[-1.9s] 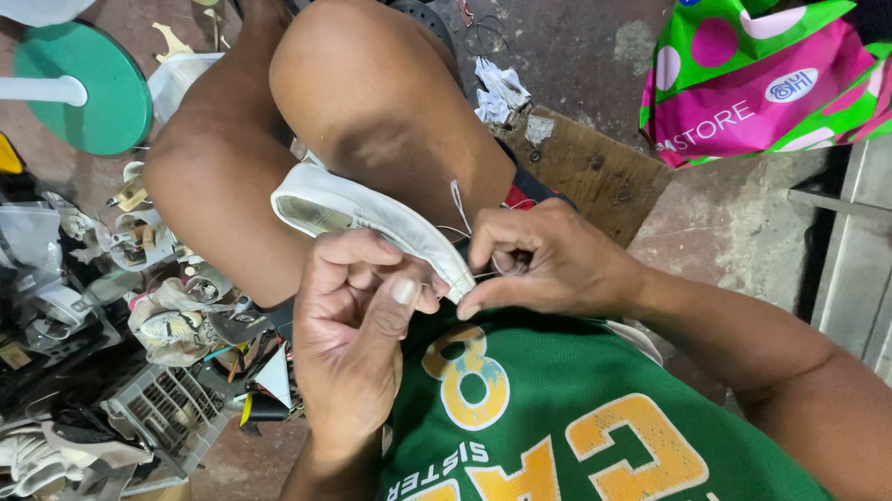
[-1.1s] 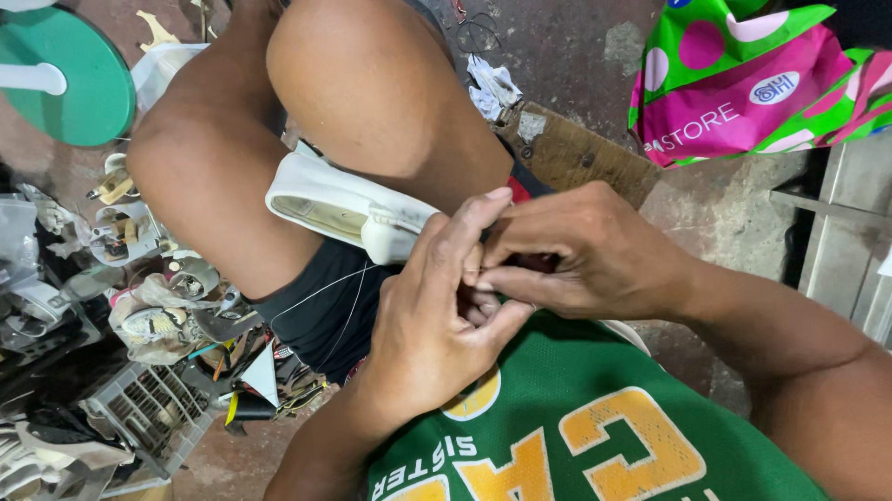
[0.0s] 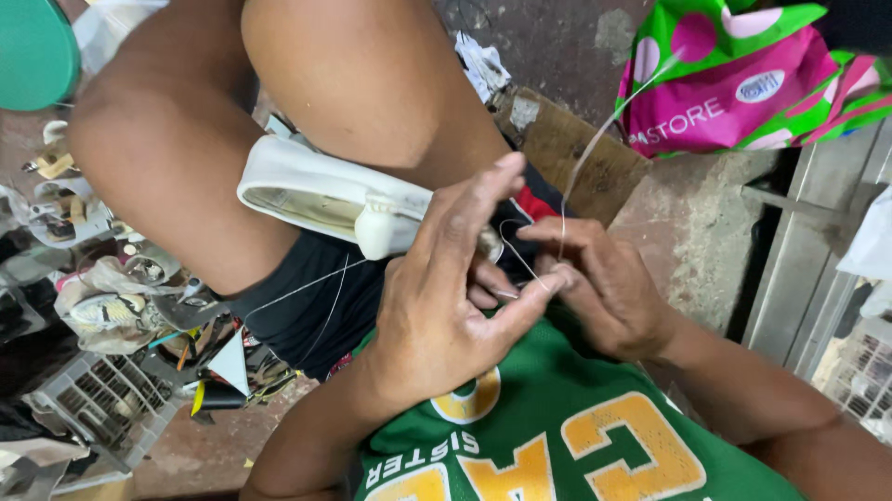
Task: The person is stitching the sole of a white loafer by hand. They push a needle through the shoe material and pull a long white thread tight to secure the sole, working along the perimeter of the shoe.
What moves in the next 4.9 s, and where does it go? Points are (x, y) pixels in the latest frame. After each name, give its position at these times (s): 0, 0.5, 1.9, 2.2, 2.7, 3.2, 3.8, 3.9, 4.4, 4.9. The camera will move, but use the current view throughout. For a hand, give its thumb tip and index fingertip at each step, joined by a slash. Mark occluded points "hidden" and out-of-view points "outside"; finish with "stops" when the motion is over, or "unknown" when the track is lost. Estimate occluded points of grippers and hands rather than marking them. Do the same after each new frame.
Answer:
white loafer: (360, 206) (363, 225) (383, 235) (377, 236) (373, 242) (384, 234) (383, 248) (369, 237) (361, 248) (353, 243)
stitching awl needle: (547, 201) (520, 257) (558, 257) (564, 262) (554, 249) (547, 228) (537, 199) (528, 204) (523, 197) (437, 327)
long white thread: (537, 257) (516, 238) (516, 248) (536, 223) (510, 230) (562, 182) (513, 181) (509, 181) (472, 235) (509, 270)
left hand: (543, 291)/(494, 174) (378, 298)/(346, 298) (390, 254)/(344, 276) (395, 255)/(362, 279) (379, 257)/(353, 279) (396, 269)/(404, 252) (377, 283)/(383, 254) (380, 307)/(404, 256) (381, 345)/(402, 236) (378, 344)/(395, 230)
right hand: (561, 272)/(543, 228) (468, 311)/(476, 233) (538, 324)/(512, 188) (530, 324)/(499, 209) (517, 296)/(541, 282) (583, 219)/(580, 247) (528, 221)/(536, 249) (509, 227)/(521, 253) (525, 201)/(505, 176) (481, 325)/(427, 306)

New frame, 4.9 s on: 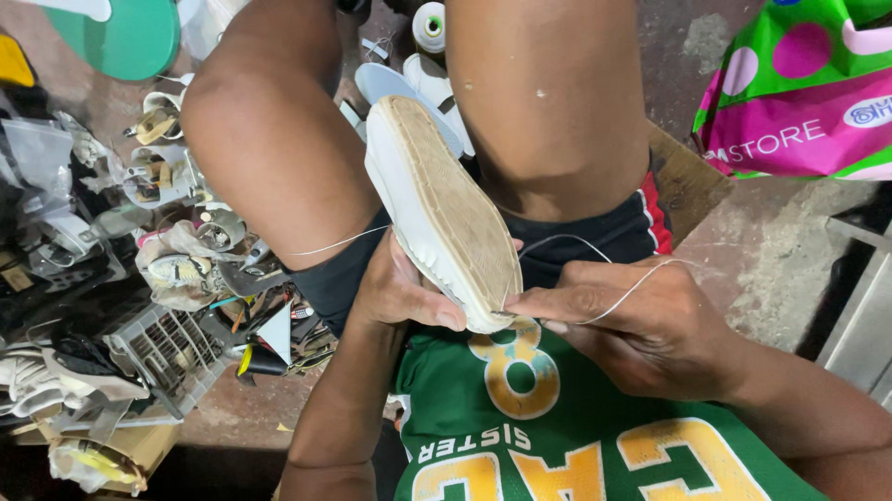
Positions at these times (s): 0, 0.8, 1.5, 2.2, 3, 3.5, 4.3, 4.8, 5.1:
white loafer: (442, 216) (433, 188) (449, 181) (472, 181) (449, 181) (446, 174) (442, 189) (437, 203) (443, 199)
stitching awl needle: (519, 316) (562, 269) (600, 228) (623, 212) (600, 209) (606, 212) (614, 217) (638, 217) (623, 247)
long white thread: (608, 271) (665, 296) (389, 261) (438, 256) (672, 165) (647, 157) (667, 142) (600, 231) (614, 215)
left hand: (455, 322)/(481, 209) (543, 276)/(534, 244) (311, 270)/(330, 288) (427, 266)/(411, 262) (452, 210)/(481, 198) (458, 215)/(497, 194) (454, 219)/(466, 204) (466, 245)/(444, 233) (602, 270)/(592, 247)
right hand: (561, 322)/(516, 293) (616, 312)/(570, 247) (637, 237)/(601, 215) (650, 214)/(626, 211) (643, 227)/(616, 198) (611, 226)/(603, 202) (586, 236)/(661, 215) (642, 219)/(725, 221) (623, 256)/(685, 242)

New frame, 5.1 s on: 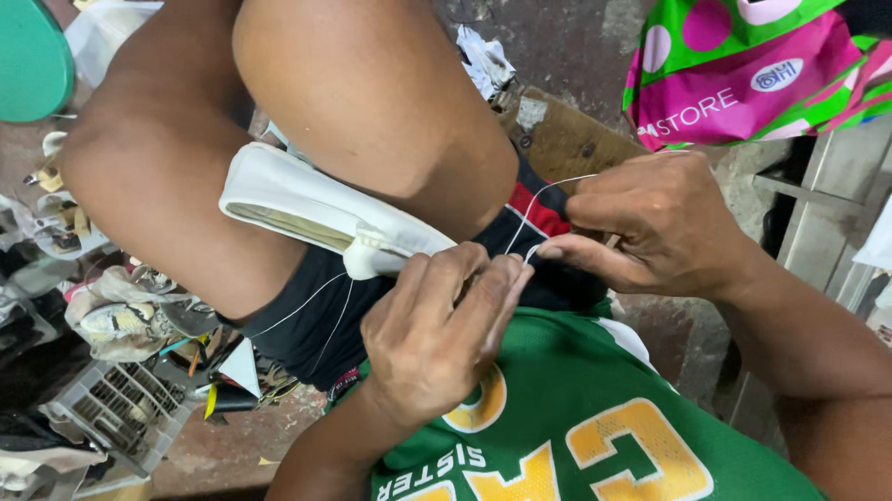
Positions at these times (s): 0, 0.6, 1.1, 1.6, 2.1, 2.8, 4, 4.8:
white loafer: (351, 225) (358, 217) (355, 217) (350, 221) (352, 222) (347, 209) (378, 221) (400, 234)
stitching awl needle: (546, 244) (531, 222) (559, 227) (589, 233) hidden hidden (536, 249) (556, 252)
long white thread: (530, 216) (524, 226) (513, 240) (511, 273) (526, 252) (502, 282) (298, 274) (246, 289)
left hand: (524, 272)/(506, 253) (508, 266)/(496, 247) (467, 248)/(466, 253) (457, 289)/(468, 212) (541, 325)/(496, 184) (564, 336)/(501, 170) (113, 305)/(117, 319) (398, 268)/(384, 257)
right hand: (547, 253)/(602, 231) (534, 234)/(596, 216) (531, 349)/(535, 286) (549, 274)/(559, 268) (534, 202)/(550, 191) (593, 256)/(570, 217) (494, 281)/(487, 225) (514, 289)/(497, 231)

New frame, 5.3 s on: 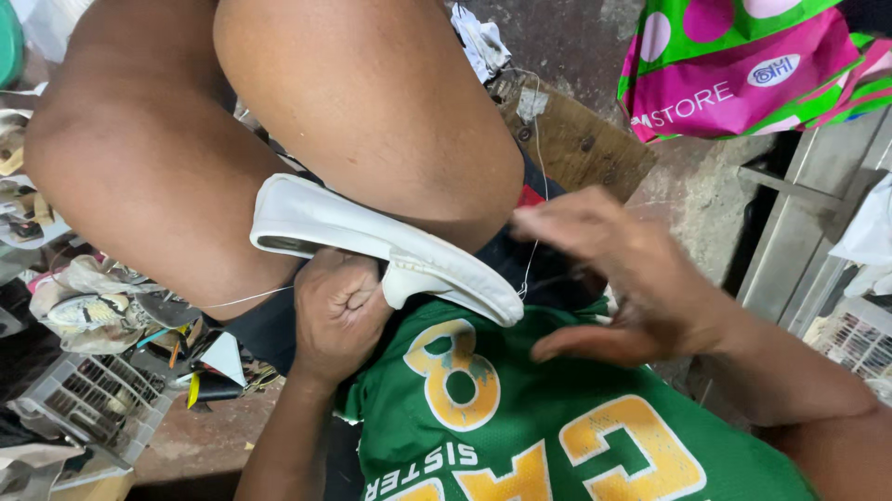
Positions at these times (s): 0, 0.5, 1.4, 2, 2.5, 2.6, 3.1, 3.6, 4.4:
white loafer: (387, 250) (392, 257) (405, 285) (366, 270) (344, 253) (340, 251) (336, 245) (330, 231) (384, 211)
stitching awl needle: (585, 249) (612, 235) hidden hidden (455, 357) (452, 350) hidden hidden (543, 223)
long white thread: (530, 264) (554, 283) (248, 330) (468, 294) (536, 256) (537, 253) (243, 312) (241, 316) (331, 288)
left hand: (404, 275)/(353, 305) (390, 295)/(396, 268) (398, 312)/(397, 304) (414, 357)/(409, 267) (401, 366)/(390, 264) (401, 362)/(389, 262) (447, 325)/(434, 284) (458, 298)/(451, 268) (362, 331)/(303, 306)
right hand: (533, 351)/(509, 224) (602, 264)/(599, 282) (550, 261)/(554, 281) (515, 310)/(485, 282) (501, 361)/(452, 345) (501, 358)/(450, 339) (529, 320)/(473, 295) (514, 309)/(470, 277) (553, 218)/(540, 218)

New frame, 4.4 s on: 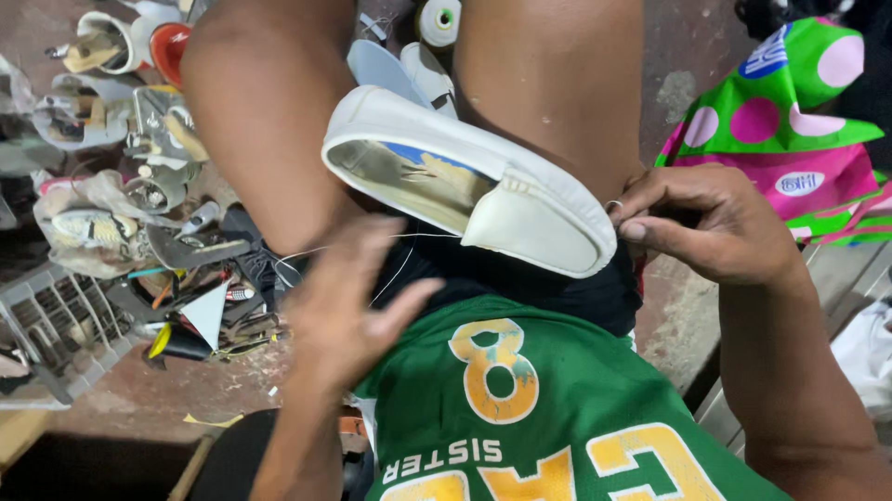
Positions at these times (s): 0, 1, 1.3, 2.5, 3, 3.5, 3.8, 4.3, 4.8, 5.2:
white loafer: (470, 184) (445, 172) (445, 172) (448, 188) (461, 174) (474, 160) (482, 183) (481, 173) (472, 174) (514, 186)
stitching awl needle: (622, 231) (596, 225) (607, 223) (642, 216) (628, 246) (728, 216) (743, 237) (741, 211) (724, 208) (689, 200)
long white thread: (404, 239) (360, 308) (371, 298) (608, 232) (619, 237) (633, 260) (654, 264) (625, 259) (615, 258) (621, 244)
left hand: (417, 291)/(377, 247) (453, 211)/(474, 216) (462, 216)/(483, 219) (436, 213)/(441, 199) (627, 254)/(636, 233) (581, 261)/(609, 182) (590, 299)/(653, 211) (592, 278)/(628, 221) (592, 281)/(591, 269) (605, 313)/(650, 255)
right hand: (634, 229)/(620, 227) (622, 243)/(609, 218) (594, 238)/(605, 221) (644, 215)/(723, 228) (634, 251)/(700, 255) (689, 244)/(679, 262) (705, 257)/(693, 269) (705, 230)/(690, 243) (683, 223)/(674, 234) (649, 213)/(652, 225)

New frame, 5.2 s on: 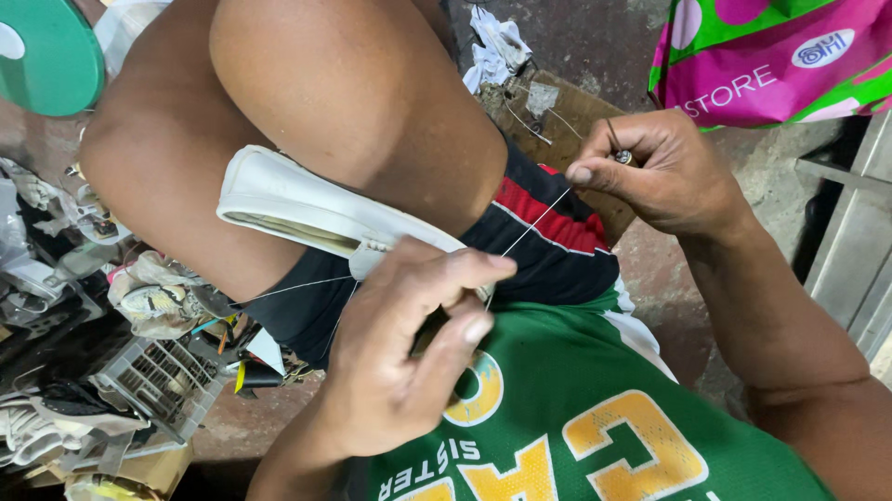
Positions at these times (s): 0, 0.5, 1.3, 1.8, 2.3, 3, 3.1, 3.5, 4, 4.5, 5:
white loafer: (346, 220) (344, 216) (343, 213) (370, 222) (386, 246) (414, 254) (407, 255) (390, 262) (387, 263) (384, 278) (374, 259)
stitching awl needle: (620, 150) hidden hidden (525, 271) (535, 279) (558, 286) (550, 289) (565, 263) (589, 220) (527, 240) (483, 276)
long white thread: (532, 225) (340, 282) (504, 270) (508, 261) (311, 278) (282, 279) (284, 284) (529, 240) (542, 274) (532, 202) (254, 282)
left hand: (487, 312)/(500, 249) (553, 323)/(508, 190) (527, 296)/(503, 188) (352, 287)/(315, 333) (156, 298)/(157, 321) (409, 286)/(394, 286) (412, 290)/(377, 304) (397, 284)/(395, 278) (383, 291)/(396, 281) (401, 317)/(407, 292) (440, 331)/(439, 284)
right hand: (581, 176)/(593, 186) (519, 286)/(509, 262) (549, 276)/(524, 242) (478, 308)/(478, 244) (497, 311)/(484, 263) (517, 315)/(507, 269) (516, 325)/(501, 266) (528, 343)/(491, 227) (581, 240)/(581, 257) (518, 267)/(525, 282) (508, 251)/(488, 263)

